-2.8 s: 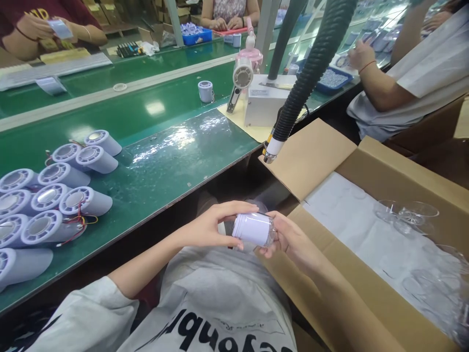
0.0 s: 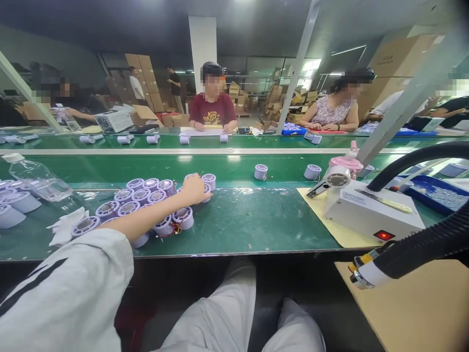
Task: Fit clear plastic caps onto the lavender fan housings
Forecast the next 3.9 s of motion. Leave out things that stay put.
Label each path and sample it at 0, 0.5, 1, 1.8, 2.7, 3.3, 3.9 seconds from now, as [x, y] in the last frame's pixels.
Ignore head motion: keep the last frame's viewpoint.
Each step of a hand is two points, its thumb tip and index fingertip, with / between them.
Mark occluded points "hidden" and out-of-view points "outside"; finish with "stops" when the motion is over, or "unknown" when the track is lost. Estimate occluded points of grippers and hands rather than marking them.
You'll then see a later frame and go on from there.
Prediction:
lavender fan housing: [204, 193] [260, 311] [293, 330] [303, 348] outside outside outside
clear plastic cap: hidden [297, 330] outside outside outside outside outside
left hand: [214, 195]/[203, 189] [273, 290]/[279, 303] outside/[309, 322] outside/[320, 327] outside/[322, 336] outside/[317, 341] outside/[320, 334]

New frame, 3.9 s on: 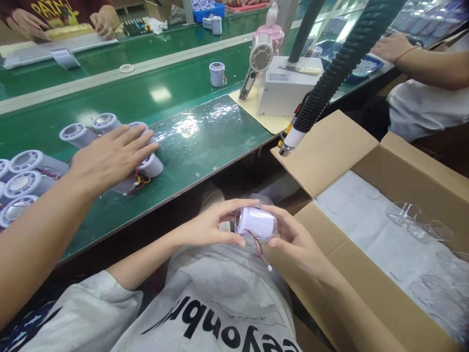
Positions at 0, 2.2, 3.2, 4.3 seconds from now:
lavender fan housing: [254, 224] [209, 68] stops
clear plastic cap: [270, 227] [210, 74] stops
lavender fan housing: hidden [260, 167] [294, 230] [300, 233]
clear plastic cap: hidden [332, 211] [314, 235] [316, 238]
left hand: [248, 247]/[261, 204] [259, 145]/[268, 163] [286, 251]/[293, 214] [287, 258]/[302, 214]
right hand: [265, 238]/[262, 209] [336, 219]/[320, 199] [312, 219]/[307, 233] [315, 233]/[300, 223]

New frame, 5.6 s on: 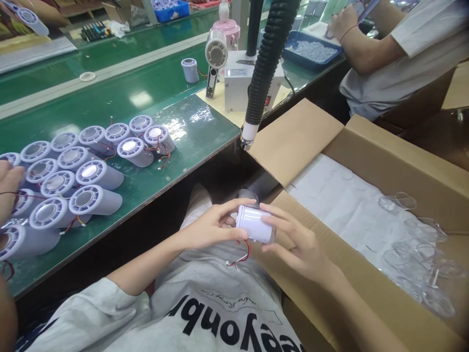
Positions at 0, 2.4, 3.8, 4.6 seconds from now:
lavender fan housing: [254, 224] [180, 56] stops
clear plastic cap: [269, 229] [182, 62] stops
lavender fan housing: hidden [200, 187] [241, 219] [243, 223]
clear plastic cap: hidden [271, 212] [257, 221] [258, 226]
left hand: [250, 239]/[258, 202] [203, 157]/[215, 178] [240, 243]/[252, 200] [239, 246]/[253, 205]
right hand: [265, 242]/[259, 221] [278, 208]/[265, 193] [256, 232]/[252, 209] [261, 212]/[254, 216]

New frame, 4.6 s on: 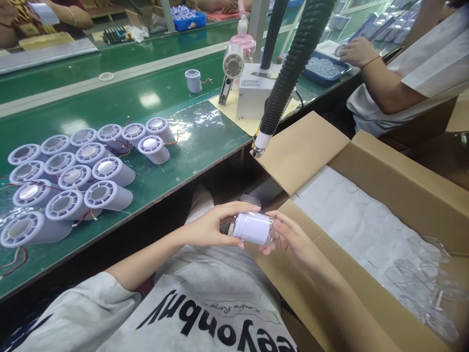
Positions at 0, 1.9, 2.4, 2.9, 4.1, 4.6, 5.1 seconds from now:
lavender fan housing: [252, 228] hidden [143, 75] stops
clear plastic cap: [268, 232] hidden [147, 83] stops
lavender fan housing: [153, 149] [153, 149] [153, 151] [203, 217] [241, 221] [245, 227] [246, 231]
clear plastic cap: hidden hidden hidden [262, 235] [254, 227] [263, 231] [261, 235]

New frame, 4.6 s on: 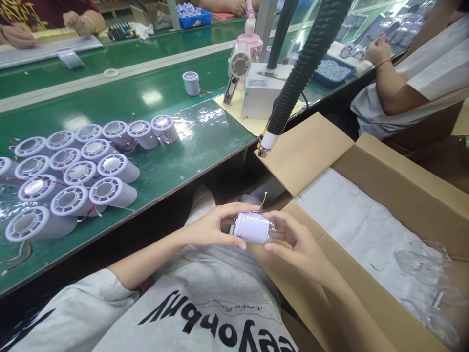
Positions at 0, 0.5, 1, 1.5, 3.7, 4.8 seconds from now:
lavender fan housing: [251, 227] [252, 230] [251, 232] [250, 224] [171, 81] [171, 81]
clear plastic cap: [270, 231] [267, 235] [268, 237] [264, 228] [214, 90] [214, 90]
lavender fan housing: [165, 129] [165, 129] [165, 129] [165, 129] [174, 122] [234, 237]
clear plastic cap: hidden hidden hidden hidden [345, 218] [261, 229]
left hand: [248, 252]/[263, 209] [246, 255]/[263, 212] [243, 257]/[262, 215] [249, 243]/[257, 209] [181, 116]/[191, 133] [243, 228]/[250, 232]
right hand: [265, 244]/[262, 218] [268, 233]/[263, 221] [271, 217]/[256, 236] [268, 223]/[259, 221] [356, 213]/[332, 214] [261, 240]/[249, 220]

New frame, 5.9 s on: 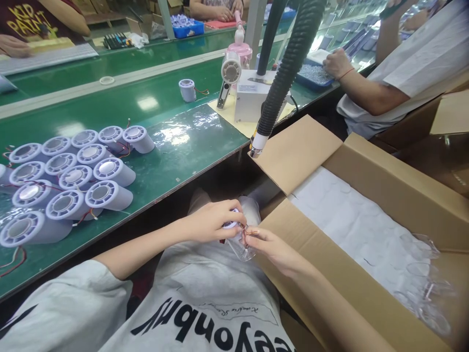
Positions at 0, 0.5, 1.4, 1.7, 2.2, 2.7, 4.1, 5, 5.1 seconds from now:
lavender fan housing: [233, 225] [242, 233] [246, 232] [247, 233] [248, 234] [248, 212] [242, 191] [241, 206] [241, 206]
clear plastic cap: [244, 245] [258, 237] [262, 235] [261, 235] [262, 238] [260, 218] [260, 196] [264, 210] [264, 211]
left hand: [241, 229]/[243, 229] [242, 256]/[256, 225] [241, 254]/[257, 215] [240, 256]/[257, 216] [239, 257]/[258, 217] [240, 225]/[250, 189] [234, 202]/[239, 203] [234, 224]/[244, 204] [233, 224]/[242, 210]
right hand: [244, 237]/[245, 244] [257, 224]/[262, 241] [256, 245]/[256, 224] [260, 235]/[257, 222] [264, 219]/[258, 231] [260, 201]/[246, 212] [260, 178]/[250, 196] [262, 188]/[253, 208] [261, 187]/[254, 209]

